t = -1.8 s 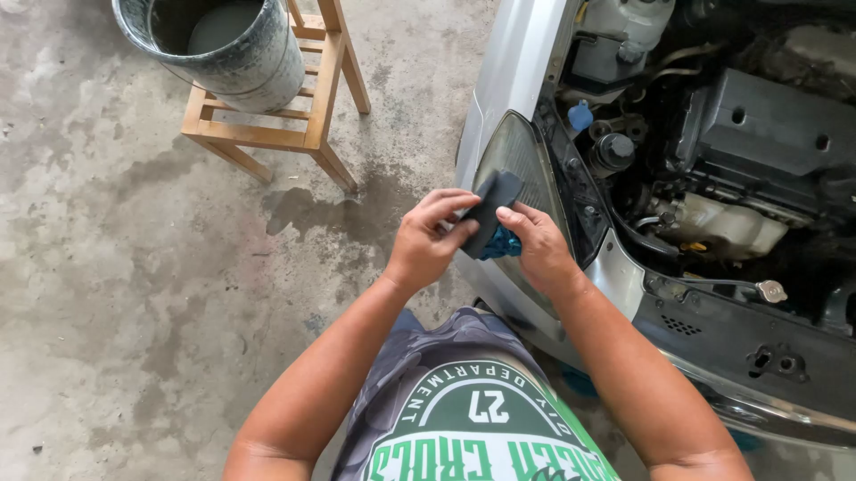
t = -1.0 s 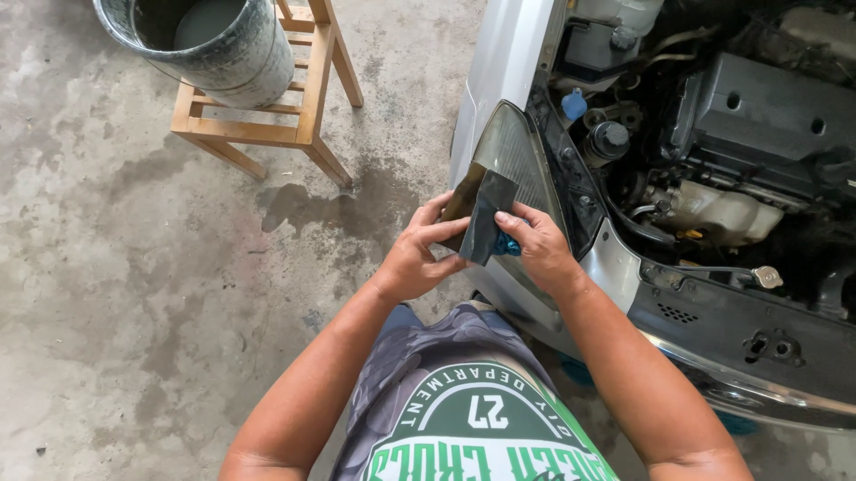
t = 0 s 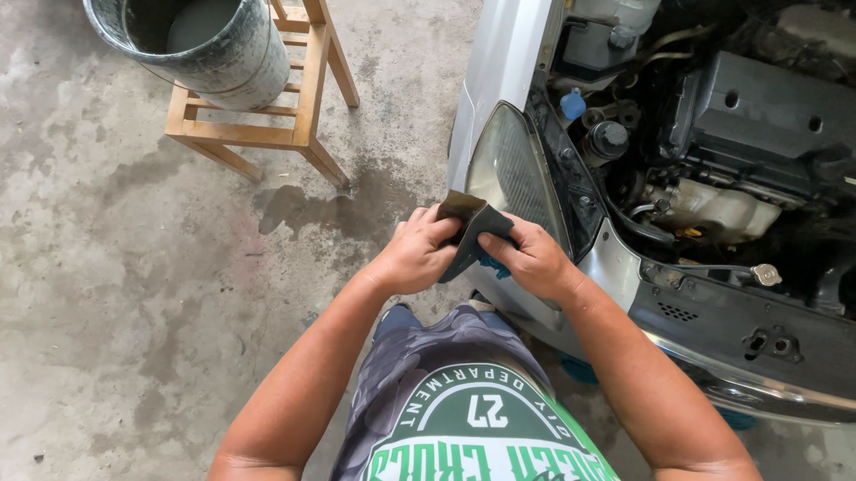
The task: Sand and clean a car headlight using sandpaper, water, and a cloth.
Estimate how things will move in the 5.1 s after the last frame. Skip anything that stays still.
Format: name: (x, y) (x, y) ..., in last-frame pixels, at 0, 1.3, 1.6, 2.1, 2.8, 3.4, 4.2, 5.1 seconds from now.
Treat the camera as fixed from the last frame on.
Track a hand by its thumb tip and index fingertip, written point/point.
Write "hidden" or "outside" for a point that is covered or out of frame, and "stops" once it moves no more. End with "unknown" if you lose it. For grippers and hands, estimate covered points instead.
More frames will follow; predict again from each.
dark folded sandpaper: (472, 232) (476, 239) (473, 238) (473, 239) (477, 241) (483, 228) (436, 213) (446, 197)
blue cloth: (495, 262) (507, 262) (507, 262) (504, 266) (494, 263) (495, 264) (494, 164) (495, 166)
left hand: (454, 250)/(464, 233) (458, 259)/(470, 244) (456, 250)/(468, 240) (458, 243)/(466, 238) (457, 232)/(466, 219) (469, 257)/(476, 223) (442, 223)/(436, 208) (450, 202)/(443, 192)
right hand: (484, 239)/(474, 235) (497, 232)/(480, 222) (500, 232)/(477, 223) (497, 239)/(477, 236) (489, 230)/(476, 233) (490, 231)/(475, 242) (474, 166)/(482, 155) (496, 207)/(479, 193)

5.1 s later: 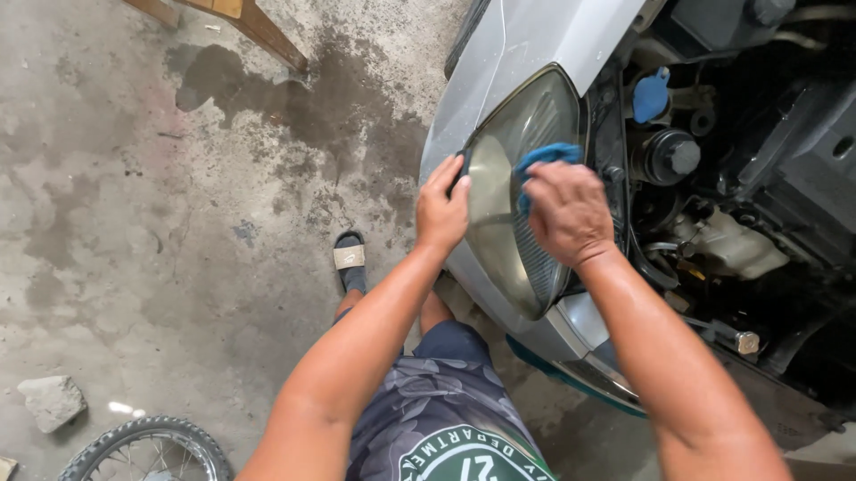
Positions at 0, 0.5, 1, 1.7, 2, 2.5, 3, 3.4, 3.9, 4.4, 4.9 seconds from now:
dark folded sandpaper: (461, 168) (503, 134) (509, 129) (527, 110) (503, 137) (533, 104) (487, 153) (495, 150) (483, 157) (501, 139) (496, 146)
blue cloth: (547, 166) (568, 140) (571, 143) (570, 145) (571, 142) (573, 140) (570, 144) stops
left hand: (465, 179)/(459, 157) (507, 135)/(504, 114) (511, 138)/(508, 115) (520, 128)/(517, 105) (508, 140)/(504, 120) (533, 120)/(530, 94) (492, 162)/(489, 141) (498, 160)/(496, 138) (486, 166)/(481, 147) (507, 142)/(503, 121) (501, 151)/(495, 130)
right hand: (526, 223)/(512, 200) (538, 175)/(551, 144) (539, 176)/(551, 146) stops

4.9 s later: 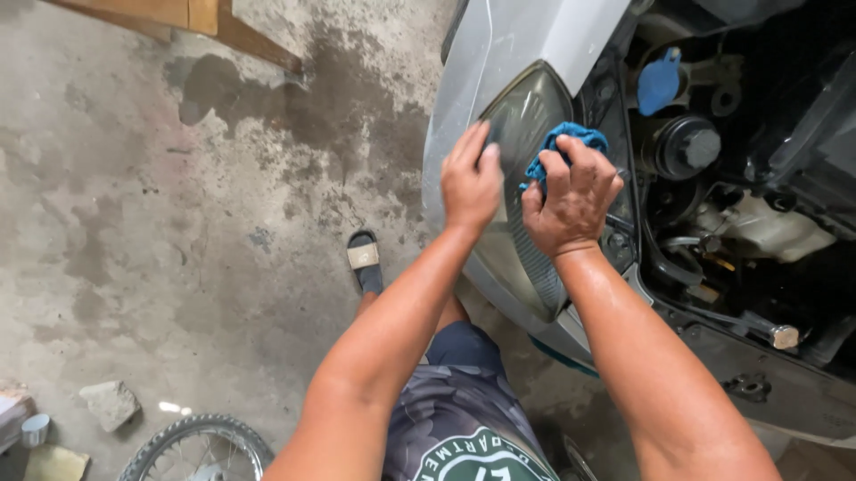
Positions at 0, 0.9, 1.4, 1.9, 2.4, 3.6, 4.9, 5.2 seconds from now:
dark folded sandpaper: (486, 142) (475, 151) (488, 139) (528, 93) (529, 110) (525, 130) (507, 145) (527, 93)
left hand: (491, 147)/(484, 124) (479, 164)/(472, 141) (494, 150)/(489, 123) (531, 116)/(529, 83) (527, 141)/(535, 105) (511, 152)/(534, 120) (512, 172)/(519, 141) (525, 124)/(527, 88)

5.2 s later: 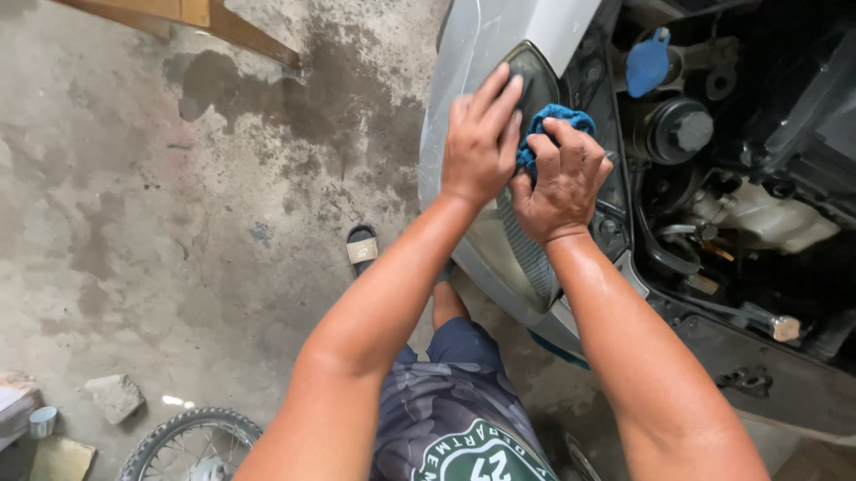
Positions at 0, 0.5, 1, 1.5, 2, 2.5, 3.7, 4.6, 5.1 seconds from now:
dark folded sandpaper: (518, 87) (467, 139) (472, 127) (493, 94) (467, 134) (480, 124) (484, 163) (502, 119) (511, 73)
left hand: (516, 118)/(517, 82) (480, 152)/(477, 125) (481, 129)/(476, 108) (493, 115)/(487, 91) (475, 139)/(469, 118) (485, 125)/(478, 103) (498, 183)/(494, 155) (512, 141)/(512, 107) (519, 100)/(522, 62)

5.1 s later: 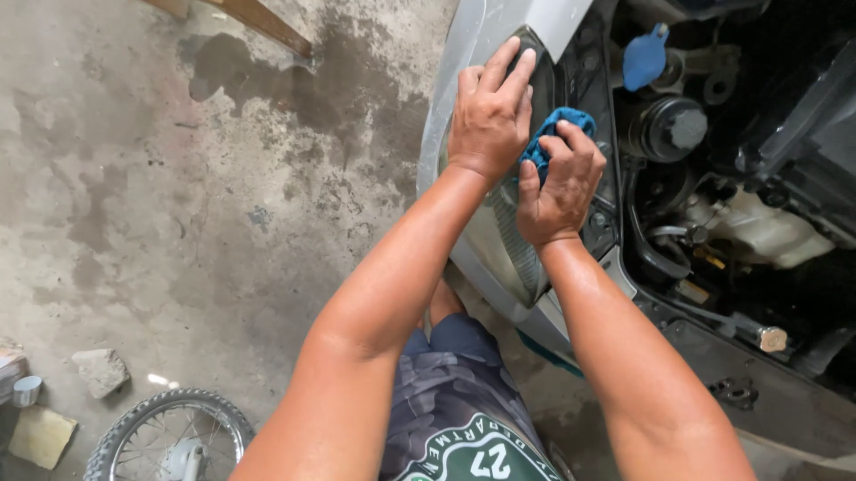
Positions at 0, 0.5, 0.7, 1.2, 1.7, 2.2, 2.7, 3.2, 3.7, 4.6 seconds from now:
dark folded sandpaper: (519, 63) (516, 121) (529, 99) (523, 73) (511, 125) (520, 128) (540, 73) (521, 100) (519, 116) (497, 112)
left hand: (525, 91)/(530, 52) (518, 146)/(528, 111) (525, 131)/(541, 90) (526, 105)/(533, 68) (515, 149)/(522, 116) (526, 162)/(532, 122) (526, 111)/(543, 74) (515, 134)/(531, 99) (521, 142)/(532, 112) (507, 135)/(507, 102)

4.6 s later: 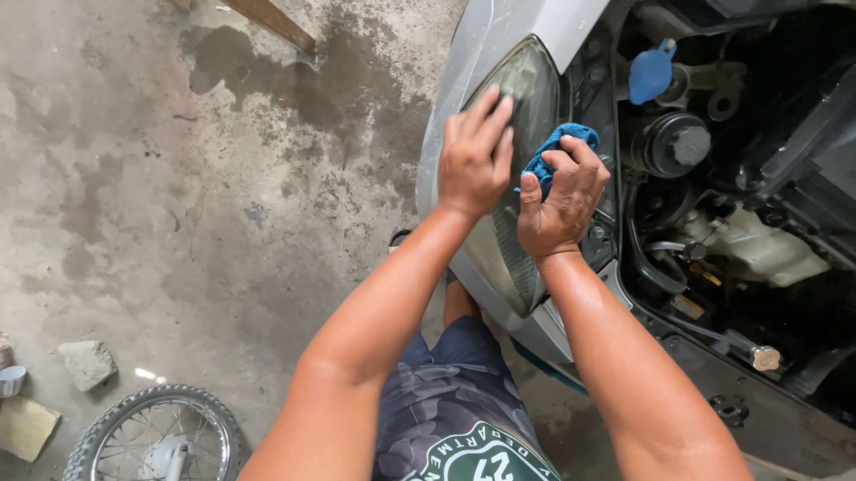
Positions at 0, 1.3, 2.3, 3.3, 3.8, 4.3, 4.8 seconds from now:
dark folded sandpaper: (498, 112) (499, 91) (455, 157) (445, 155) (456, 137) (444, 158) (474, 111)
left hand: (507, 136)/(508, 102) (492, 117)/(495, 85) (459, 169)/(458, 144) (449, 168)/(450, 143) (456, 153)/(455, 127) (448, 165)/(448, 143) (473, 125)/(470, 99)

